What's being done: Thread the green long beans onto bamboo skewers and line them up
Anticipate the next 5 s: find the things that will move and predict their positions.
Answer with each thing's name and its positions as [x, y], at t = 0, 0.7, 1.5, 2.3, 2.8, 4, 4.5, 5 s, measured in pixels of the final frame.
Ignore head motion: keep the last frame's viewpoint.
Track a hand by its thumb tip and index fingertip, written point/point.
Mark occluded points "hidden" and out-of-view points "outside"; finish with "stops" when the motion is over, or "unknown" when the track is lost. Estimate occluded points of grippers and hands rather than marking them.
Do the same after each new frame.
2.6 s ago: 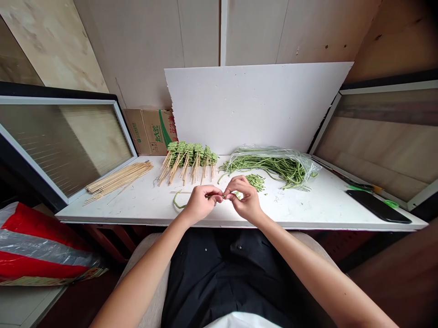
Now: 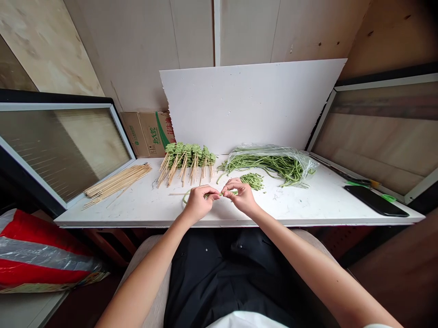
green long bean: [185, 200] [173, 205] [181, 205] [214, 195] [206, 190] [203, 194] [203, 193] [175, 198]
left hand: [218, 194]/[220, 196] [207, 187]/[210, 188] [218, 195]/[218, 185] [224, 193]/[223, 196] [211, 187]/[211, 189] [214, 193]/[215, 186] [214, 194]/[215, 189] [203, 194]/[206, 190]
right hand: [221, 190]/[222, 193] [231, 184]/[232, 183] [219, 196]/[217, 192] [226, 188]/[225, 194] [241, 174]/[239, 179] [228, 208]/[231, 203] [236, 200]/[234, 199] [235, 199]/[231, 189]

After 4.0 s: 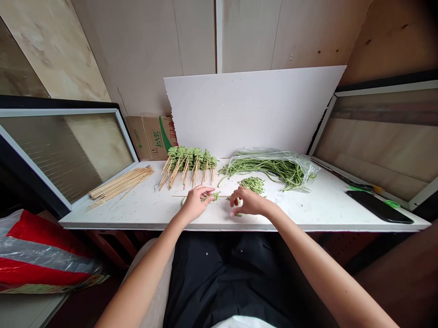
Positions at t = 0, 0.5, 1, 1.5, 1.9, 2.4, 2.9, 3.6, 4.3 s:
green long bean: [204, 197] [203, 197] [176, 201] [163, 201] [163, 201] [168, 199] [211, 195] [200, 191] [205, 193]
left hand: [214, 196]/[216, 190] [215, 198]/[215, 193] [204, 198]/[207, 193] [194, 195]/[195, 194] [189, 196]/[192, 195] [193, 189]/[200, 188] [218, 194]/[222, 193] [207, 188]/[211, 189] [212, 194]/[217, 188]
right hand: [228, 212]/[231, 207] [237, 203]/[235, 203] [236, 202]/[231, 193] [237, 204]/[235, 199] [237, 204]/[233, 197] [228, 197]/[226, 188] [224, 194]/[220, 193] [232, 184]/[233, 184] [227, 190]/[224, 186]

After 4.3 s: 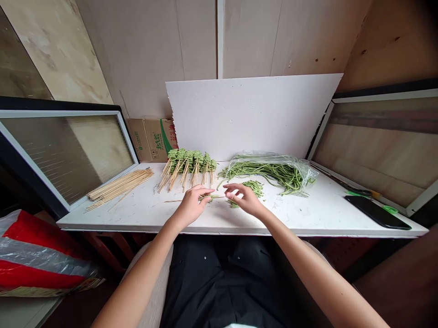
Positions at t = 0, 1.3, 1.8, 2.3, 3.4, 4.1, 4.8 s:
left hand: [211, 197]/[216, 191] [210, 193]/[212, 194] [211, 198]/[215, 196] [218, 201]/[218, 194] [214, 201]/[218, 208] [213, 199]/[214, 199] [218, 199]/[217, 195]
right hand: [226, 194]/[224, 189] [237, 182]/[237, 184] [233, 191]/[236, 197] [219, 200]/[215, 200] [225, 194]/[226, 200] [233, 190]/[237, 198] [223, 196]/[220, 195]

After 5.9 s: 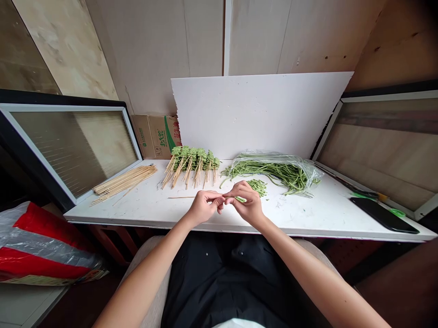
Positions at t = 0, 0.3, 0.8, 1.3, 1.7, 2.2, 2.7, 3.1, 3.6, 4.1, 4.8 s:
green long bean: [214, 200] [214, 201] [207, 194] [211, 196] [212, 194] [214, 197] [216, 200] [216, 200] [205, 198] [210, 197] [216, 194]
left hand: [227, 197]/[223, 209] [228, 197]/[223, 209] [219, 191]/[218, 199] [213, 196]/[216, 194] [217, 199]/[218, 188] [220, 199]/[221, 196] [224, 201]/[224, 206] [224, 199]/[223, 211] [216, 191]/[215, 197] [216, 189]/[213, 192] [219, 188]/[214, 191]
right hand: [225, 198]/[223, 197] [226, 194]/[224, 195] [248, 175]/[246, 180] [237, 191]/[239, 196] [235, 187]/[234, 193] [223, 198]/[222, 196] [227, 198]/[221, 200] [224, 198]/[225, 202] [254, 174]/[254, 175] [239, 190]/[242, 195] [221, 199]/[219, 196]

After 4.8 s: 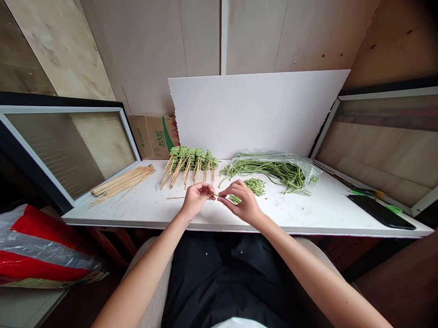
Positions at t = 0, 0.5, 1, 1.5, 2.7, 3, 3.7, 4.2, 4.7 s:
bamboo skewer with bean pieces: [182, 198] [182, 198] [182, 198] [182, 198] [182, 198] [182, 198] [202, 196] [200, 180] [215, 178]
green long bean: [214, 194] [219, 193] [218, 196] [222, 198] [220, 197] [219, 197] hidden hidden hidden
short green bean piece: hidden hidden hidden hidden hidden hidden [232, 181] [244, 173] [248, 170]
left hand: [217, 188]/[213, 190] [219, 195]/[217, 191] [224, 198]/[223, 199] [227, 200]/[225, 204] [223, 195]/[220, 195] [222, 196]/[219, 194] [188, 197]/[190, 199] [182, 187]/[186, 188] [189, 182]/[193, 184]
right hand: [219, 199]/[218, 196] [221, 196]/[219, 194] [226, 196]/[220, 197] [225, 194]/[226, 202] [224, 194]/[223, 194] [220, 198]/[220, 198] [233, 184]/[231, 185] [246, 174]/[244, 176] [253, 170]/[248, 173]

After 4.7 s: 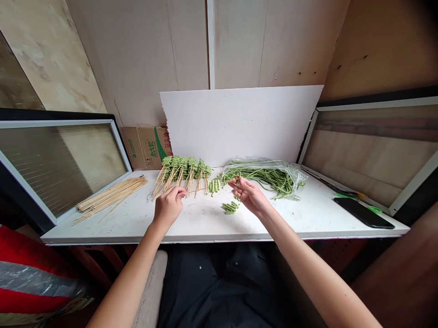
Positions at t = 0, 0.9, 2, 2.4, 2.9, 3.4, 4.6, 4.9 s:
short green bean piece: [237, 179] [237, 179] [235, 181] [229, 185] [224, 191] [216, 183] [221, 186] [221, 186]
short green bean piece: hidden hidden hidden hidden hidden [243, 196] [238, 181] [237, 181]
right hand: [241, 178]/[237, 181] [239, 179]/[235, 182] [236, 181]/[234, 184] [230, 185]/[230, 190] [227, 187]/[225, 190] [233, 192]/[233, 195] [240, 182]/[237, 181] [240, 183]/[237, 184]

